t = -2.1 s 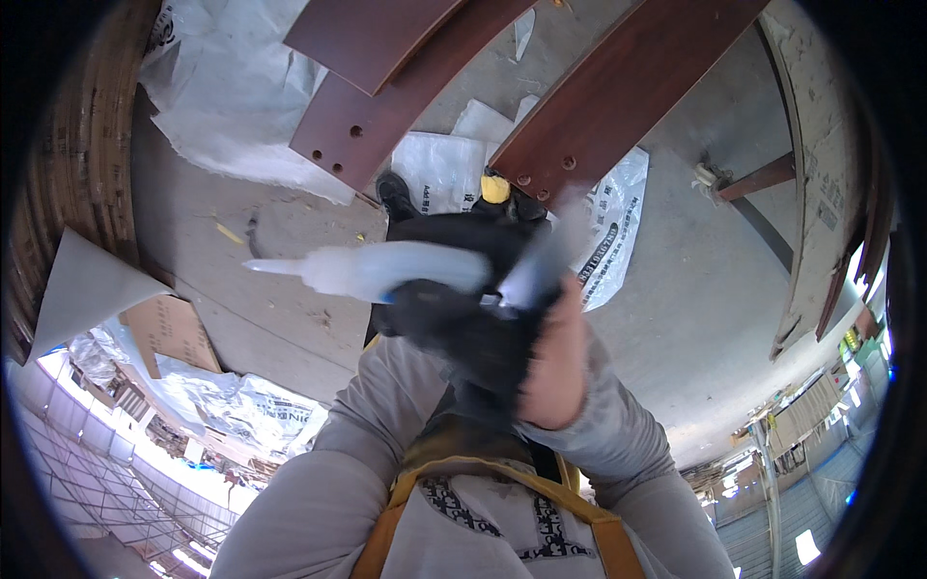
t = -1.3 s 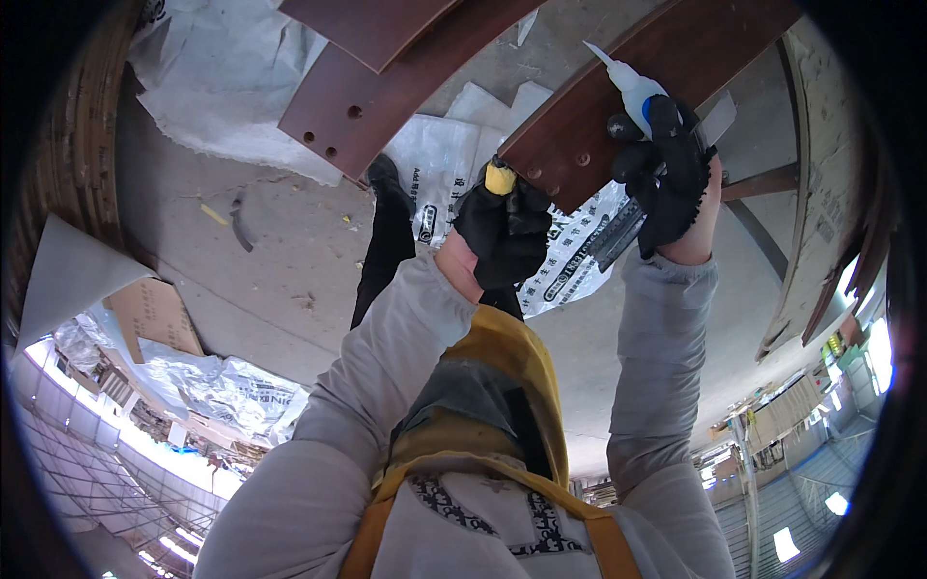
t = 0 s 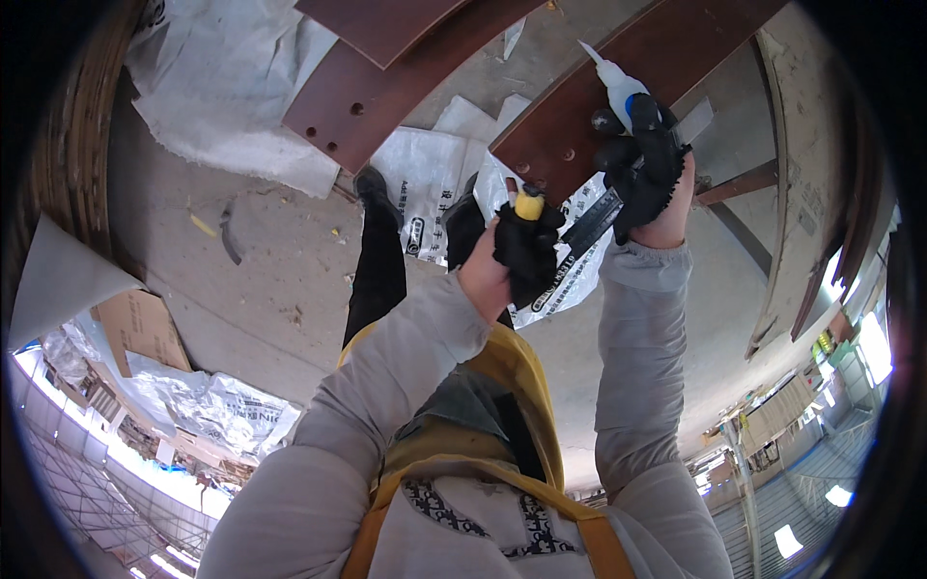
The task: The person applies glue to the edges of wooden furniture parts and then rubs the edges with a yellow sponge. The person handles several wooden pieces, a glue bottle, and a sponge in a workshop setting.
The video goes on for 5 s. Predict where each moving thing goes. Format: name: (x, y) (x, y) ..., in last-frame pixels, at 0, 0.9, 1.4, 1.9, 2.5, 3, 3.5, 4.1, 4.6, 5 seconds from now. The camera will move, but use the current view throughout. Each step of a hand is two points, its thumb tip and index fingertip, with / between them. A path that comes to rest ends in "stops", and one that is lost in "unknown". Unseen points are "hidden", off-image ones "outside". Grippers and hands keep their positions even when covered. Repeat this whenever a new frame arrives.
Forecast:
white glue bottle with blue label: (626, 93) (824, 164) stops
long red-brown wooden plank: (637, 72) (668, 35) (623, 51) outside outside hidden hidden (734, 137) hidden hidden
long red-brown wooden plank: (380, 20) (380, 20) (380, 20) (380, 20) hidden hidden hidden outside stops
flat metal scraper blade: (637, 181) (736, 217) (590, 243) hidden hidden hidden hidden hidden hidden hidden
brown wax repair stick: (511, 190) (490, 199) (479, 203) hidden hidden hidden hidden hidden hidden hidden
left hand: (507, 197)/(540, 211) (473, 180)/(479, 178) (491, 212)/(507, 214) (522, 208)/(501, 135) outside (400, 9)/(420, 11) (443, 43)/outside (534, 194)/(567, 161) (532, 220)/(545, 209) (477, 163)/(490, 157)
right hand: (658, 121)/(631, 95) (775, 187)/(769, 173) (580, 194)/(575, 179) (553, 154)/(547, 151) (535, 142)/(533, 134) (558, 149)/(560, 138) (557, 207)/(563, 195) (598, 302)/(602, 302) (540, 310)/(554, 312) (478, 255)/(489, 250)

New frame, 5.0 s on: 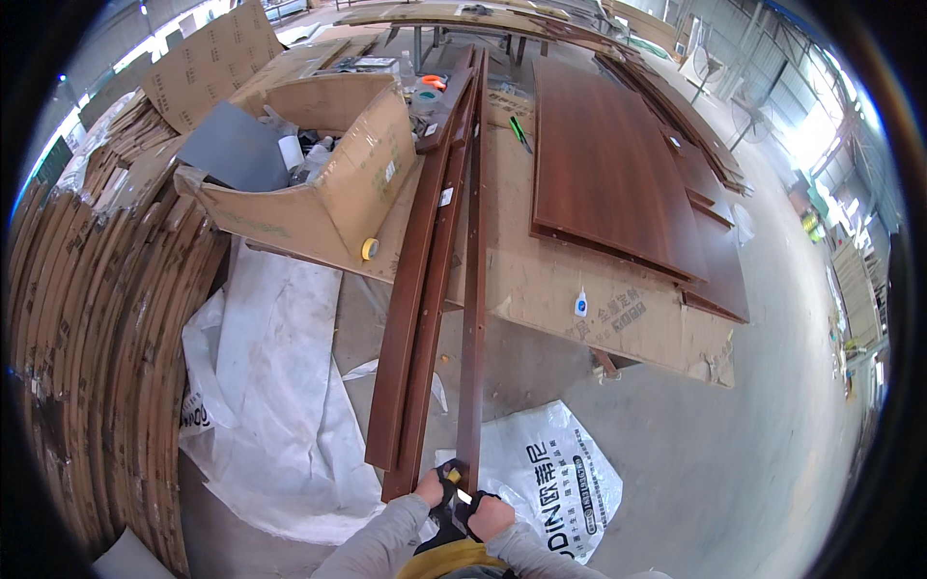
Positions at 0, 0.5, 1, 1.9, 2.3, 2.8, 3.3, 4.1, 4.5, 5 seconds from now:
long red-brown wooden plank: (475, 275) (483, 369) (497, 461) (499, 501) (502, 502) (506, 493) stops
red-brown plank with drilled holes: (435, 289) (440, 357) (435, 488) stops
brown wax repair stick: hidden hidden hidden (471, 527) (468, 528) (449, 531) (415, 569) outside outside (453, 528)
left hand: (456, 480)/(461, 474) (439, 468)/(453, 470) (456, 494)/(469, 494) (483, 526)/(478, 499) (479, 523)/(477, 502) (463, 526)/(457, 510) (431, 565)/(433, 554) outside (495, 576)/(506, 555) (456, 513)/(457, 499)
right hand: (474, 513)/(480, 509) (512, 507)/(512, 502) (537, 520)/(531, 509) (507, 528)/(515, 506) (511, 530)/(514, 513) (512, 550)/(513, 534) (491, 548)/(491, 543) (473, 574)/(470, 566) (481, 574)/(480, 570) outside

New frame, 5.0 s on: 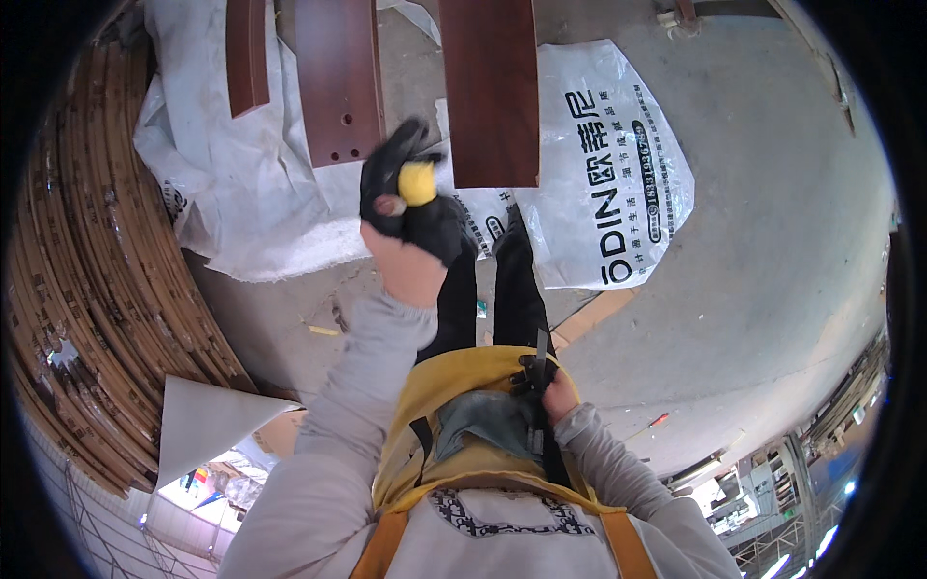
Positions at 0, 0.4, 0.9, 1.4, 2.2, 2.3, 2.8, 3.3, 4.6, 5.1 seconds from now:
long red-brown wooden plank: (491, 90) (491, 90) (491, 120) (491, 124) (492, 130) (490, 128) (489, 127) (486, 120) stops
flat metal scraper blade: (542, 355) (583, 198) (542, 181) (540, 185) (545, 183) (545, 182) (544, 187) (557, 180) hidden (521, 288)
brown wax repair stick: (390, 206) (457, 216) (472, 198) (472, 200) (468, 201) (463, 205) (442, 227) (429, 221) (365, 227) (483, 269)
left hand: (387, 169)/(393, 137) (501, 224)/(445, 171) (485, 190)/(449, 148) (492, 195)/(451, 150) (495, 190)/(456, 148) (498, 193)/(455, 150) (454, 210)/(451, 182) (456, 207)/(456, 185) (406, 236)/(414, 219) (481, 311)/(489, 246)
right hand: (532, 363)/(522, 359) (603, 252)/(591, 228) (593, 220)/(599, 212) (592, 225)/(597, 219) (586, 233)/(593, 226) (573, 240)/(585, 235) (559, 245)/(557, 231) (563, 240)/(548, 207) (500, 299)/(496, 268) (539, 320)/(521, 283)

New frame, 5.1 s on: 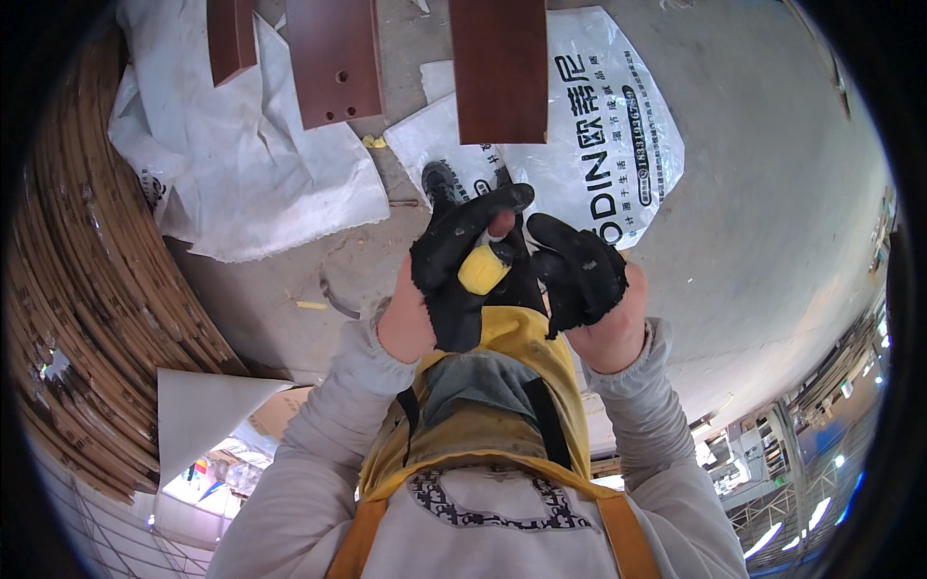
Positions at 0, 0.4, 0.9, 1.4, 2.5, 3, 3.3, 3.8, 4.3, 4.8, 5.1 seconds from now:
long red-brown wooden plank: (500, 69) (500, 69) (500, 69) (500, 69) (504, 84) (503, 81) (502, 84) stops
flat metal scraper blade: (536, 246) (554, 246) (572, 247) hidden hidden hidden hidden (551, 209) (554, 211) (554, 146) hidden
brown wax repair stick: (497, 227) (523, 251) (548, 250) (509, 228) (449, 131) (450, 131) (461, 180) (525, 215) (536, 216) (436, 154) (450, 134)
left hand: (496, 271)/(502, 204) (512, 283)/(529, 223) (548, 281)/(554, 227) (520, 232)/(508, 188) (467, 135)/(470, 126) (466, 136)/(471, 127) (477, 207)/(462, 166) (524, 246)/(521, 200) (538, 255)/(532, 201) (465, 156)/(449, 129) (478, 143)/(467, 116)
right hand: (553, 280)/(538, 240) (570, 279)/(560, 231) (589, 279)/(583, 220) (601, 238)/(594, 195) (576, 182)/(579, 178) (573, 174)/(557, 146) (572, 211)/(562, 180) (574, 245)/(560, 201) (570, 252)/(565, 204) (588, 191)/(581, 177) (578, 185)/(582, 180)

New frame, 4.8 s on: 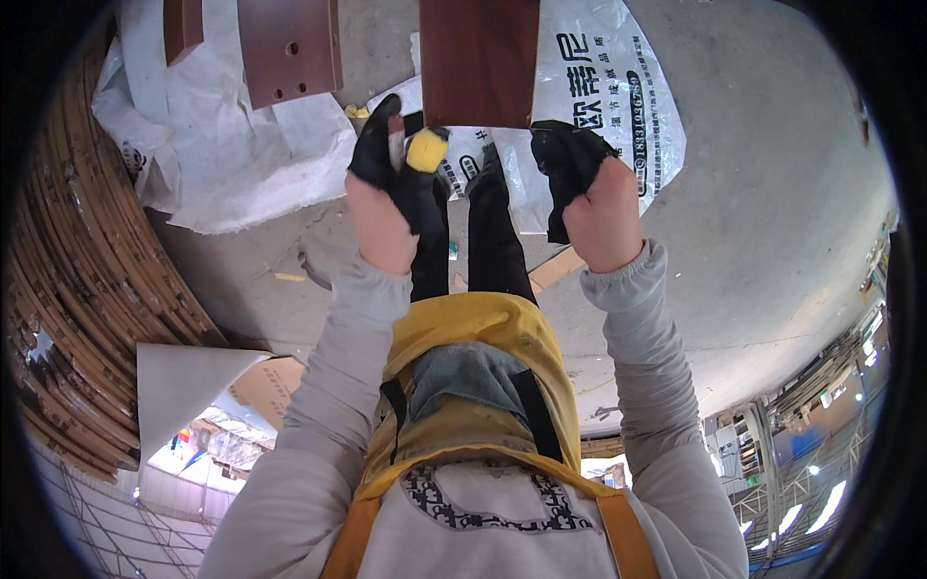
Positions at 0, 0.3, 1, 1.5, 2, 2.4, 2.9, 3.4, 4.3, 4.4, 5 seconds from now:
brown wax repair stick: (395, 139) (413, 116) stops
left hand: (427, 142)/(412, 110) (444, 126)/(435, 94) (433, 127)/(432, 101) (434, 124)/(422, 94) (437, 124)/(438, 99) (440, 130)/(438, 98) (445, 125)/(441, 96) (441, 115)/(440, 95) (435, 125)/(432, 97) stops
right hand: (572, 184)/(566, 167) (562, 176)/(566, 171) (564, 165)/(543, 134) (562, 187)/(562, 176) (564, 177)/(573, 176) (558, 172)/(561, 164) (568, 171)/(539, 134) (562, 169)/(542, 141) (573, 171)/(580, 167) (570, 168)/(573, 161) (558, 166)/(536, 130)

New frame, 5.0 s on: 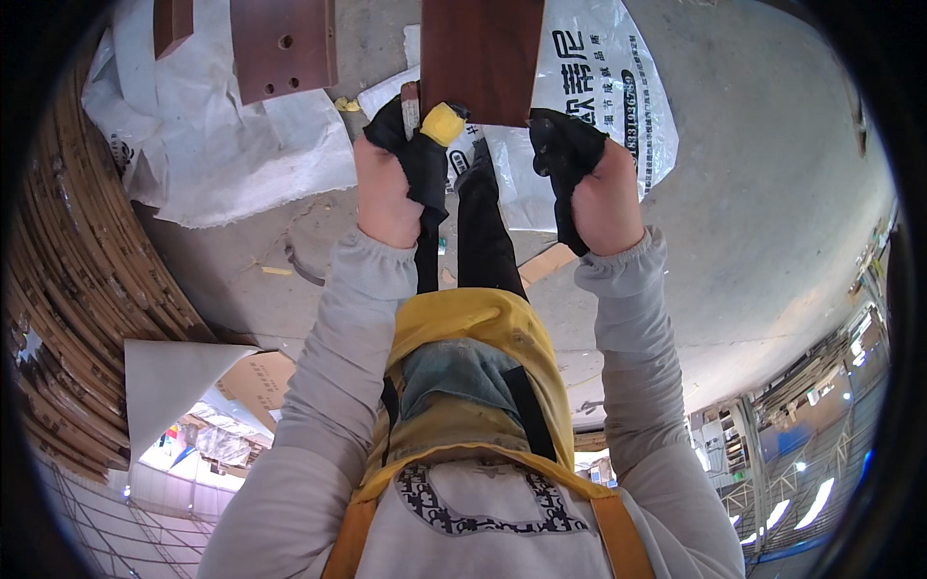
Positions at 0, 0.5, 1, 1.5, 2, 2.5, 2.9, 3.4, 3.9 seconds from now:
long red-brown wooden plank: (481, 61) (481, 59) (484, 60) (483, 60) (484, 55) (480, 41) (481, 34) (481, 43) (480, 52)
brown wax repair stick: (410, 107) (409, 109) (412, 109) (408, 110) (410, 107) (408, 113) (408, 112) (401, 124) (407, 117)
right hand: (557, 169)/(537, 131) (561, 168)/(546, 142) (573, 182)/(580, 180) (572, 170)/(581, 169) (564, 178)/(572, 174) (580, 167)/(572, 148) (547, 144)/(562, 126) (570, 170)/(554, 139) (566, 174)/(554, 140)

